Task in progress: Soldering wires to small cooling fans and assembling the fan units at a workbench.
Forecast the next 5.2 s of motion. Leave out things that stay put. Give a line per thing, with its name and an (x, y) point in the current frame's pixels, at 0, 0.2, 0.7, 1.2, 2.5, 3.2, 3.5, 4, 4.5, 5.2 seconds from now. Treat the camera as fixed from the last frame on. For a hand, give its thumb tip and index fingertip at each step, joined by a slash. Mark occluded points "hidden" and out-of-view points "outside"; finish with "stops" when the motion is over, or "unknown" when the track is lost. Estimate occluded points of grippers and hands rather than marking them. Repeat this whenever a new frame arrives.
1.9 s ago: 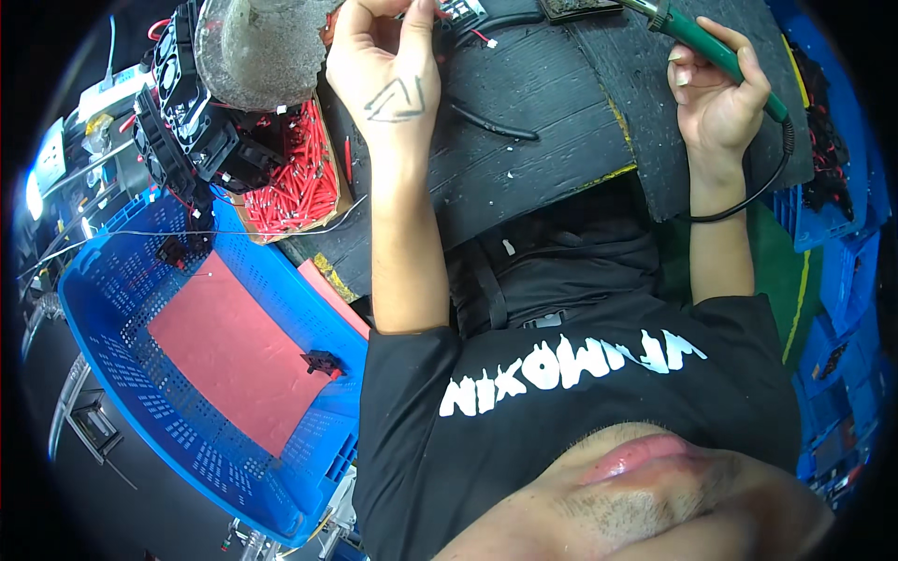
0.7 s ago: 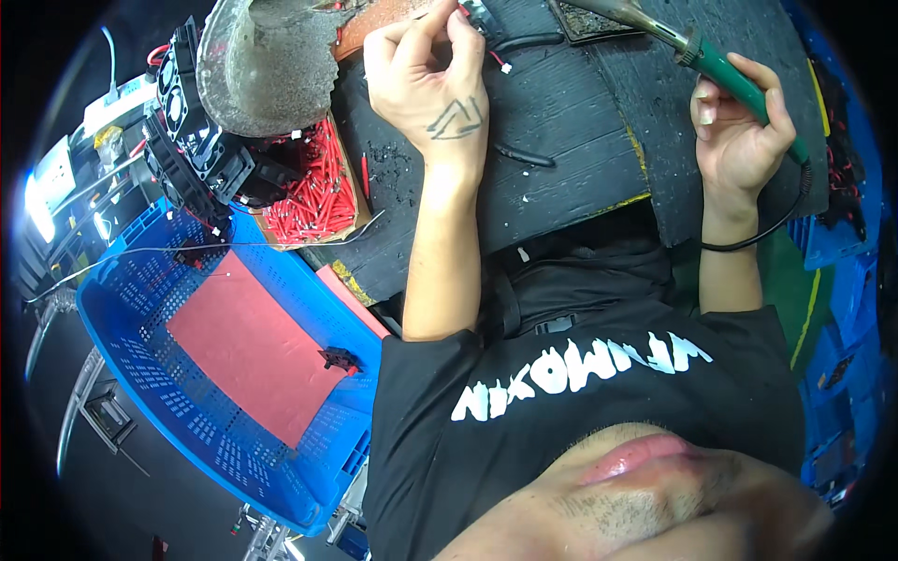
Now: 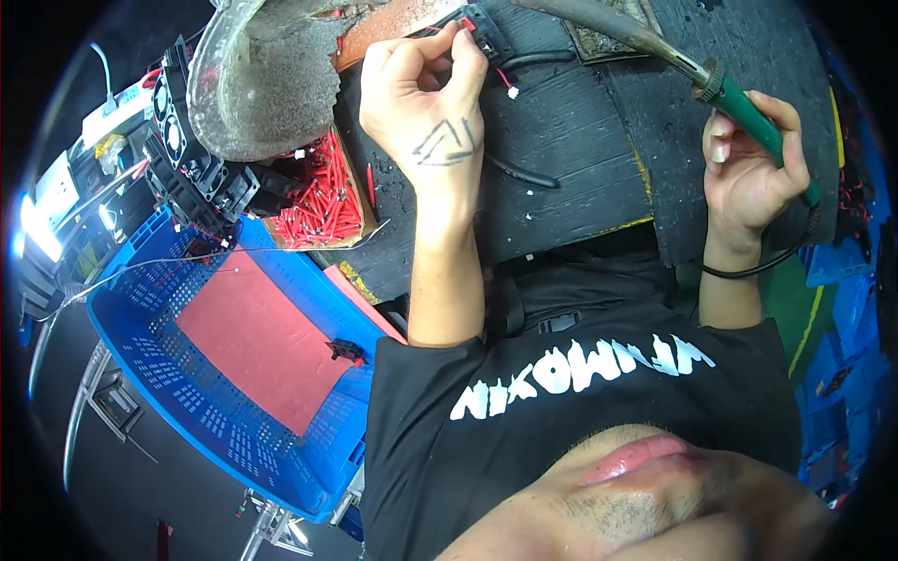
green-handled soldering iron: (709, 81) (709, 82) (707, 84) (719, 88) (748, 56) (751, 28) (740, 43) (736, 35) (735, 31) (731, 17)
length of solder wire: (232, 252) (232, 252) (232, 252) (234, 250) (298, 283) (294, 164) (296, 166) stops
left hand: (467, 37)/(452, 37) (469, 36)/(452, 34) (465, 40)/(449, 32) (379, 239)/(367, 213) (384, 274)/(365, 273) (425, 89)/(415, 57) (429, 103)/(414, 68) (429, 95)/(417, 61) (423, 92)/(418, 59) (433, 77)/(427, 56)
right hand: (803, 143)/(751, 86) (801, 141)/(750, 89) (801, 142)/(749, 92) (809, 147)/(760, 96) (830, 127)/(787, 75) unknown

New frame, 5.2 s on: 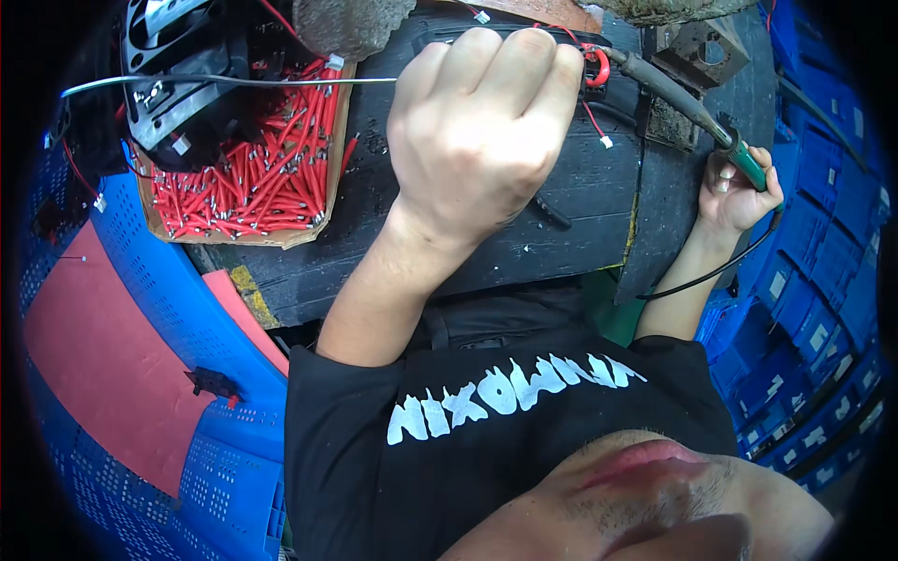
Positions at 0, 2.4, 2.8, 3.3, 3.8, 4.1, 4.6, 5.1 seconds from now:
green-handled soldering iron: (718, 132) (721, 130) (720, 130) (721, 124) (726, 108) (722, 102) (727, 109) (706, 78)
length of solder wire: (337, 81) (351, 69) (348, 72) (344, 76) (269, 141) (264, 208) stops
black dual-fan unit: (505, 35) (505, 35) (505, 35) (505, 35) (505, 35) (505, 35) (559, 65) (529, 114)
left hand: (539, 74)/(560, 54) (580, 56)/(594, 40) (575, 57)/(589, 42) (555, 71)/(570, 35) (514, 60)/outside (534, 81)/(563, 8) (546, 107)/(585, 40) (489, 216)/(534, 136)
right hand: (774, 173)/(752, 148) (775, 173)/(755, 149) (775, 172)/(754, 148) (775, 165)/(752, 138) (766, 145)/(745, 114) (759, 138)/(743, 111) (766, 141)/(747, 117) (748, 119)/(728, 87)

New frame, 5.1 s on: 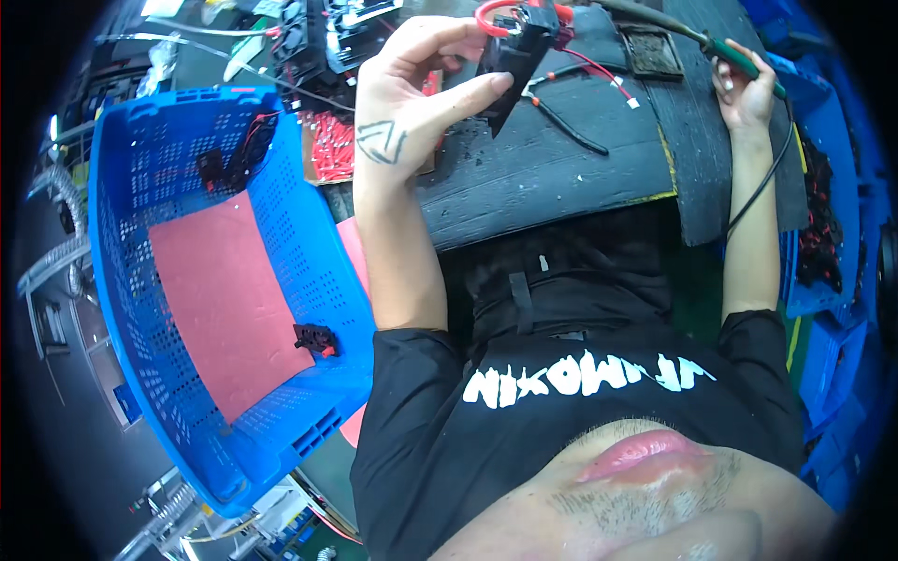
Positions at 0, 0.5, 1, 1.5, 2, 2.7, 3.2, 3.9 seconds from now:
green-handled soldering iron: (704, 41) (702, 37) (707, 35) (718, 42) (713, 41) (724, 51) (764, 79) (763, 79)
black dual-fan unit: (316, 339) (316, 339) (316, 339) (316, 346) (317, 177) (543, 53) (558, 148) (570, 160)
left hand: (487, 76)/(481, 32) outside (293, 132)/(272, 129) (319, 316)/(307, 331) (336, 180)/(291, 153) (551, 55)/(538, 3) (549, 161)/(485, 121) (553, 162)/(597, 139)
right hand: (752, 58)/(721, 38) (747, 50)/(716, 32) (755, 53)/(727, 35) (762, 58)/(734, 42) (760, 60)/(732, 43) (767, 73)/(741, 52) (772, 62)/(747, 43) (771, 63)/(743, 44)

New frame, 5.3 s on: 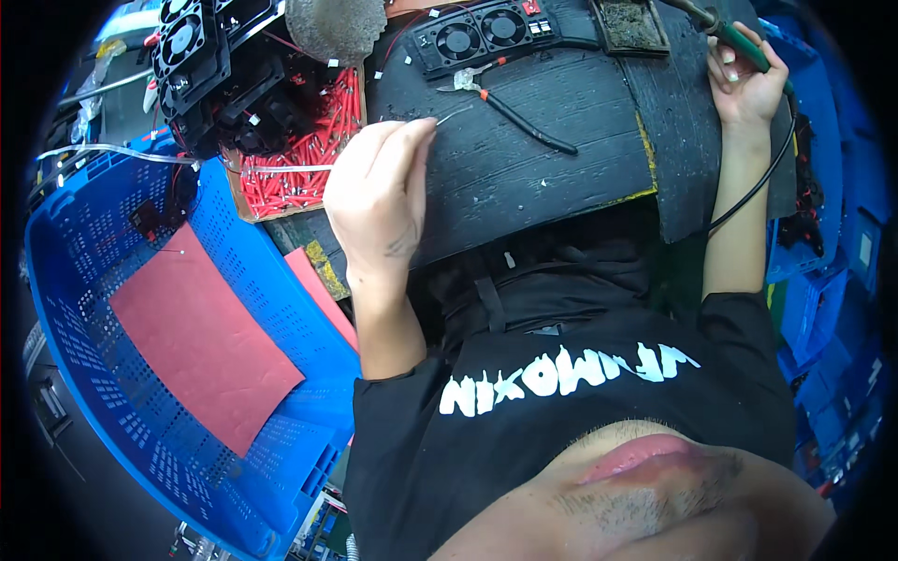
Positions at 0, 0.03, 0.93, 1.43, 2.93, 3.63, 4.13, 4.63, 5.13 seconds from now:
green-handled soldering iron: (716, 25) (716, 25) (756, 84) (772, 114) (704, 102) (695, 106) (715, 113) (722, 110) (713, 108)
length of solder wire: (281, 170) (281, 179) (362, 202) (357, 137) (367, 116) (368, 112) (351, 118) (362, 101) (371, 95)
left hand: (426, 135)/(425, 124) (433, 128)/(432, 117) (567, 226)/(561, 226) (535, 76)/(523, 83) (531, 55)/(527, 63) (523, 59)/(524, 52) (496, 78)/(495, 55) (517, 77)/(513, 54) (528, 80)/(524, 57)
right hand: (765, 48)/(733, 21) (766, 49)/(735, 22) (821, 141)/(794, 101) (836, 184)/(810, 137) (800, 169)/(751, 112) (785, 181)/(745, 122) (800, 197)/(761, 133) (809, 191)/(769, 132) (804, 179)/(760, 122)

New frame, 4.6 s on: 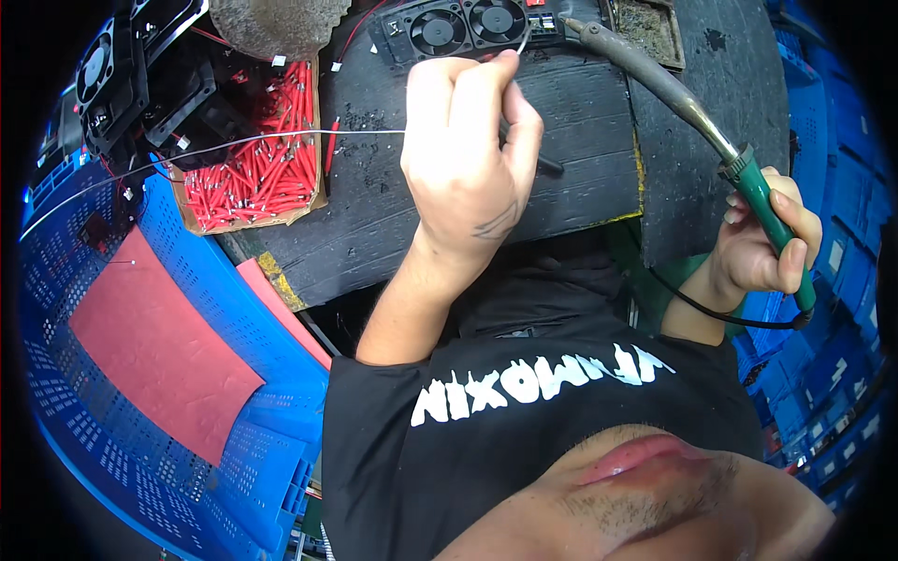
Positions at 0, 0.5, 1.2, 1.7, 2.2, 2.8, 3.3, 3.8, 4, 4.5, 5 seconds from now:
green-handled soldering iron: (730, 154) (720, 149) (720, 149) (720, 151) (730, 152) (720, 88) (719, 91) (715, 105) (718, 122) (717, 165) (706, 156)
length of solder wire: (316, 132) (329, 122) (331, 121) (327, 124) (295, 220) (235, 227) stops
short red wire: hidden hidden hidden hidden hidden hidden (309, 114) (425, 40) (494, 13) (487, 23) hidden
left hand: (507, 87)/(509, 62) (519, 89)/(521, 64) (524, 84)/(535, 55) (529, 81)/(541, 53) (484, 184)/(487, 153) (319, 168)/(303, 161) (309, 143)/(296, 131) (511, 11)/outside (512, 15)/outside (499, 28)/outside (498, 19)/outside
right hand: (801, 256)/(776, 192) (798, 244)/(768, 178) (797, 244)/(766, 178) (795, 244)/(765, 180) (801, 251)/(772, 186) (773, 146)/(751, 113) (773, 148)/(749, 112) (775, 159)/(750, 121) (786, 189)/(759, 146) (789, 271)/(765, 198) (780, 258)/(757, 188)

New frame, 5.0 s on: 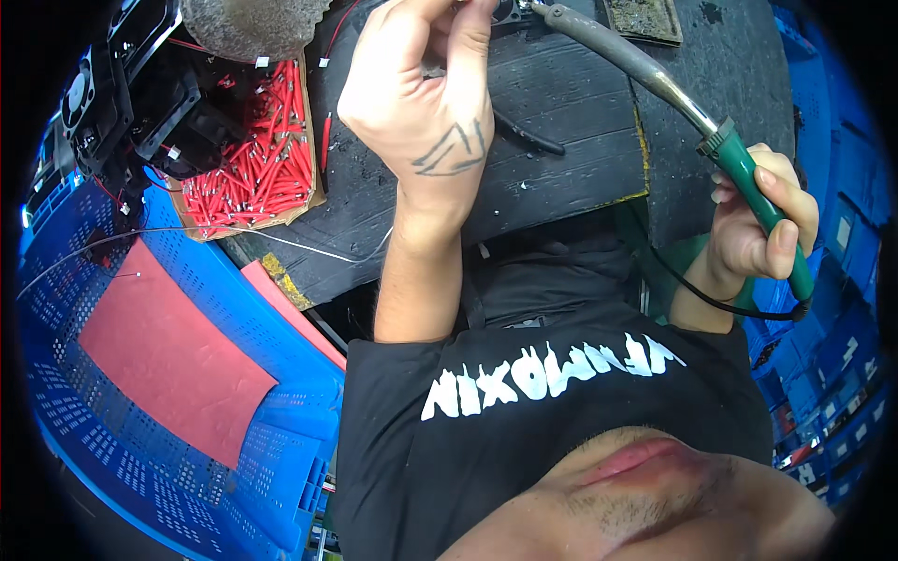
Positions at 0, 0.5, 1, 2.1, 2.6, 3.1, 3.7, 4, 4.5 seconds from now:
green-handled soldering iron: (710, 130) (711, 131) (708, 135) (702, 135) (703, 134) (729, 129) (726, 79) (729, 84) (734, 89)
short red wire: hidden hidden hidden hidden hidden (509, 1) (498, 2) (514, 1) outside
left hand: (484, 0)/outside (516, 5)/outside (505, 5)/outside outside (532, 2)/outside (517, 3)/outside (512, 2)/outside outside outside
right hand: (791, 235)/(764, 162) (791, 237)/(762, 164) (782, 231)/(754, 162) (776, 233)/(747, 167) (772, 231)/(744, 168) (799, 228)/(769, 156) (784, 119)/(751, 82) stops

